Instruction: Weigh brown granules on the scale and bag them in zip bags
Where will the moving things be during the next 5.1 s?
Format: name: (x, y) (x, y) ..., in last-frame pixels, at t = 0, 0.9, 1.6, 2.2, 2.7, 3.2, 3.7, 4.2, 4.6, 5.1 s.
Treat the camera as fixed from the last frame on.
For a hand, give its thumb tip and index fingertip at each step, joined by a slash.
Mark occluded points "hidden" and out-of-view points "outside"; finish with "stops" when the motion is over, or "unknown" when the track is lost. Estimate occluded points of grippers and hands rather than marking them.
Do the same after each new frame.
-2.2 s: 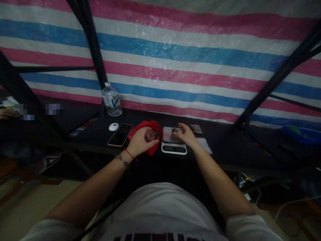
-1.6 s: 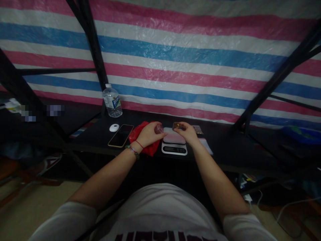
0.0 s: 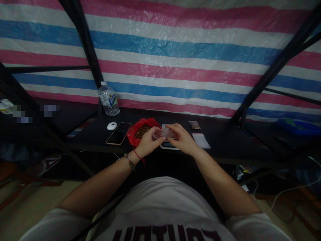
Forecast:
small clear plastic cup: (171, 135) hidden (176, 126) (175, 127) (175, 128) stops
small clear zip bag: (160, 135) (149, 128) (150, 130) (149, 129) (142, 125) (148, 129) (151, 132) (159, 141) stops
left hand: (165, 138)/(162, 133) (155, 131)/(151, 126) (155, 133)/(153, 128) (154, 132)/(152, 127) (149, 127)/(146, 123) (153, 132)/(151, 127) (153, 135)/(154, 131) (160, 144)/(163, 137) (162, 146)/(164, 140) (162, 147)/(165, 140)

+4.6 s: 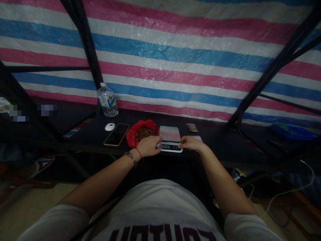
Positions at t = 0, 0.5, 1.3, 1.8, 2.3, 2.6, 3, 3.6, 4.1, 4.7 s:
small clear zip bag: (159, 145) (158, 145) (158, 145) (157, 146) (157, 146) (157, 146) (157, 147) (157, 144) (130, 122) (127, 123)
left hand: (159, 148)/(162, 142) (160, 149)/(163, 142) (158, 148)/(160, 144) (158, 150)/(158, 146) (158, 150)/(158, 146) (158, 150)/(158, 146) (159, 151)/(159, 147) (159, 148)/(159, 143) (136, 122)/(133, 119) (133, 121)/(131, 121)
right hand: (179, 147)/(181, 145) (184, 138)/(184, 134) (181, 139)/(185, 143) (179, 148)/(183, 150) (178, 148)/(183, 149) (178, 148)/(183, 149) (178, 147)/(183, 149) (181, 143)/(187, 146) (152, 138)/(144, 137) (142, 139)/(137, 136)

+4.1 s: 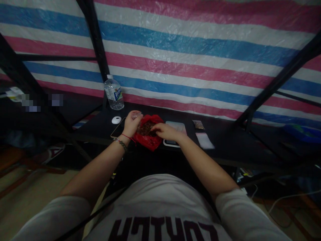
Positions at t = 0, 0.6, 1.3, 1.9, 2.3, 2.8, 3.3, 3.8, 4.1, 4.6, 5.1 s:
small clear plastic cup: (179, 127) (179, 127) (179, 127) (179, 127) (179, 127) (179, 127) (166, 123) (154, 127) (152, 127) (152, 126) (154, 124)
small clear zip bag: (136, 116) (133, 116) (135, 119) (135, 120) (136, 120) (138, 118) (147, 127) (148, 129) (148, 129) (145, 124) (141, 123)
left hand: (142, 116)/(140, 113) (139, 115)/(137, 115) (138, 116)/(136, 118) (138, 117)/(136, 118) (141, 117)/(138, 116) (142, 120)/(141, 117) (150, 132)/(149, 131) (151, 133)/(149, 131) (151, 132)/(149, 131) (150, 129)/(148, 126) (144, 127)/(143, 125)
right hand: (158, 133)/(150, 132) (148, 134)/(142, 130) (149, 128)/(145, 128) (146, 134)/(143, 132) (148, 131)/(144, 132) (165, 122)/(164, 115) (166, 124)/(165, 119) (155, 129)/(154, 128) (153, 132)/(151, 131) (151, 132)/(150, 130) (153, 130)/(150, 126)

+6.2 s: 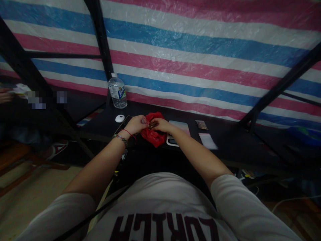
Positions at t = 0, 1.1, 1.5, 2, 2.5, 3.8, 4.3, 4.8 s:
small clear plastic cup: (153, 125) (159, 123) (159, 122) (177, 122) (184, 127) stops
small clear zip bag: (144, 121) (151, 122) (149, 120) (153, 128) (148, 127) (148, 128) (148, 125) (152, 120)
left hand: (148, 125)/(146, 123) (154, 126)/(153, 123) (151, 124)/(151, 122) (153, 130)/(154, 129) (151, 131)/(151, 129) (149, 134)/(149, 132) (150, 129)/(149, 130) (158, 124)/(157, 121)
right hand: (152, 130)/(150, 126) (155, 130)/(155, 124) (156, 129)/(156, 123) (174, 125)/(176, 121) (181, 127)/(184, 125) (191, 126)/(195, 119) (191, 127)/(193, 121) (178, 124)/(177, 121)

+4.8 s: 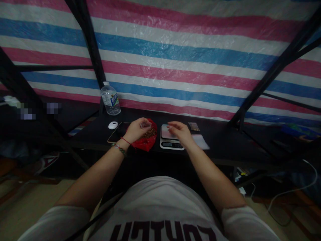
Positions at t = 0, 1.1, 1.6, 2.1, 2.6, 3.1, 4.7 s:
small clear zip bag: (144, 125) (145, 123) (143, 124) (143, 124) (144, 125) (162, 142) hidden
left hand: (150, 128)/(150, 126) (153, 126)/(150, 124) (150, 126)/(148, 124) (149, 126)/(147, 124) (153, 128)/(149, 125) (166, 147)/(165, 140) (146, 133)/(149, 132)
right hand: (169, 127)/(168, 124) (173, 117)/(173, 117) (175, 127)/(175, 127) (178, 125)/(176, 125) (183, 123)/(181, 119) (163, 143)/(162, 148) unknown

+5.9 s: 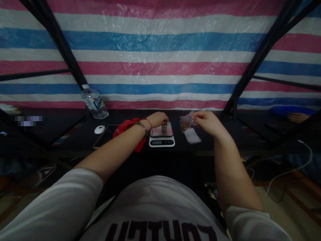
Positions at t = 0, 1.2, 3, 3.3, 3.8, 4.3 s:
small clear zip bag: (187, 122) (187, 122) (192, 120) (186, 124) (150, 136) (148, 136)
left hand: (165, 122)/(168, 124) (153, 121)/(156, 120) (168, 120)/(168, 119) (133, 125)/(135, 125) (148, 142)/(151, 133) (143, 137)/(143, 128)
right hand: (193, 119)/(189, 121) (194, 120)/(189, 121) (201, 119)/(195, 120) (191, 122)/(186, 124) (159, 133)/(153, 136) (156, 140)/(148, 135)

